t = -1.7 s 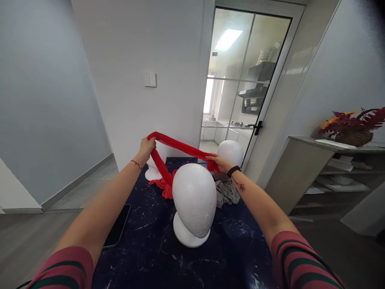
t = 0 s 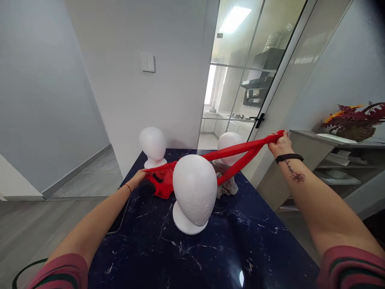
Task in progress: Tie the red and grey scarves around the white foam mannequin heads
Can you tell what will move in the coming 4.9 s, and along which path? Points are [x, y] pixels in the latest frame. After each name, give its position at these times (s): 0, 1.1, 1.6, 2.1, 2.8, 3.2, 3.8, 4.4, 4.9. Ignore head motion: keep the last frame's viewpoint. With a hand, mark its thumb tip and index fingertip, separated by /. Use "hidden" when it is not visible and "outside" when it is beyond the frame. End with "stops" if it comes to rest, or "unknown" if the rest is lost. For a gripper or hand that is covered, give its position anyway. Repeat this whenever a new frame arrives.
bright red scarf: [232, 150] [227, 201] [199, 252] [199, 251] [194, 235] [190, 244] [199, 242] [198, 233] [197, 242]
right hand: [284, 131]/[284, 133] [269, 172]/[269, 177] [272, 256]/[259, 247] outside [199, 243]/[196, 236] [209, 234]/[211, 228] [201, 246]/[203, 237] [199, 252]/[194, 244] [183, 288]/[175, 285]

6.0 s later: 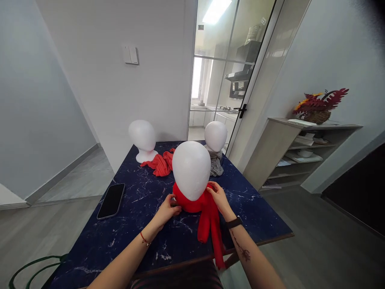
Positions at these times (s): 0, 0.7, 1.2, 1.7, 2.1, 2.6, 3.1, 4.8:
white foam mannequin head: [191, 171] [192, 170] [195, 170] [227, 165] [235, 160] [233, 156] stops
bright red scarf: [202, 206] [202, 204] [200, 206] [227, 200] [237, 191] [243, 189] stops
left hand: [182, 208]/[178, 197] [177, 208]/[177, 181] [182, 207]/[181, 181] [216, 202]/[211, 175] [223, 194]/[217, 170] [220, 194]/[216, 171] [173, 193]/[174, 186] [165, 191]/[167, 188]
right hand: [207, 187]/[206, 184] [204, 213]/[212, 188] [197, 212]/[200, 187] [228, 205]/[228, 184] [237, 195]/[236, 176] [246, 194]/[252, 176] [191, 221]/[188, 215] unknown

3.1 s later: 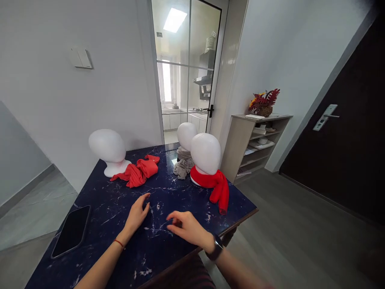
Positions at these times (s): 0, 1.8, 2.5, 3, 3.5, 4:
left hand: [150, 203]/[151, 195] [141, 203]/[143, 199] stops

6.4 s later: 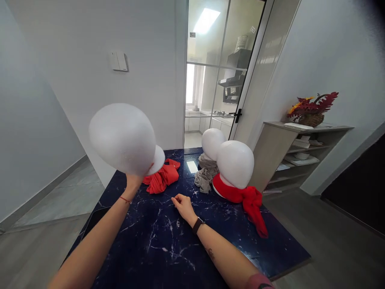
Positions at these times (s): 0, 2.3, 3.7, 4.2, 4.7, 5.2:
white foam mannequin head: hidden [169, 190] [166, 199] [168, 234] stops
coral red sheer scarf: [162, 177] [193, 161] [258, 197] [226, 235] [190, 253] [157, 221]
right hand: [173, 197]/[174, 203] [193, 157]/[193, 157] [304, 169]/[313, 175] [237, 198]/[234, 189] [243, 195]/[244, 170] [235, 214]/[228, 198]

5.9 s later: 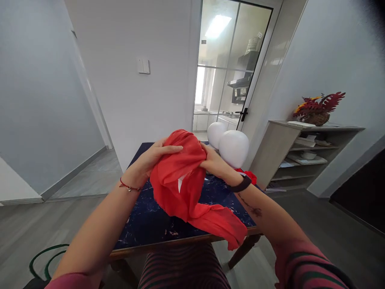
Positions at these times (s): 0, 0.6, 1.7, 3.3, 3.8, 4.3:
coral red sheer scarf: [181, 173] [185, 171] [199, 159] [198, 183] [186, 191] [182, 192]
left hand: [183, 147]/[188, 141] [191, 137]/[179, 111] [150, 146]/[150, 141] [170, 176]/[170, 173] [176, 180]/[175, 181] unknown
right hand: [190, 163]/[186, 143] [177, 134]/[168, 115] [230, 169]/[226, 168] [193, 177]/[193, 177] [187, 180]/[186, 179] [180, 182]/[180, 182]

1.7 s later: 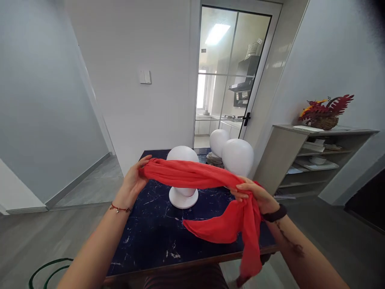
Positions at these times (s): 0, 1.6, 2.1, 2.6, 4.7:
coral red sheer scarf: [202, 176] [201, 197] [189, 206] [185, 208] [176, 203]
left hand: [150, 162]/[151, 156] [172, 189]/[171, 185] [178, 194]/[177, 195] unknown
right hand: [235, 188]/[230, 186] [196, 190]/[196, 190] [189, 193]/[188, 192] [182, 197]/[182, 196] unknown

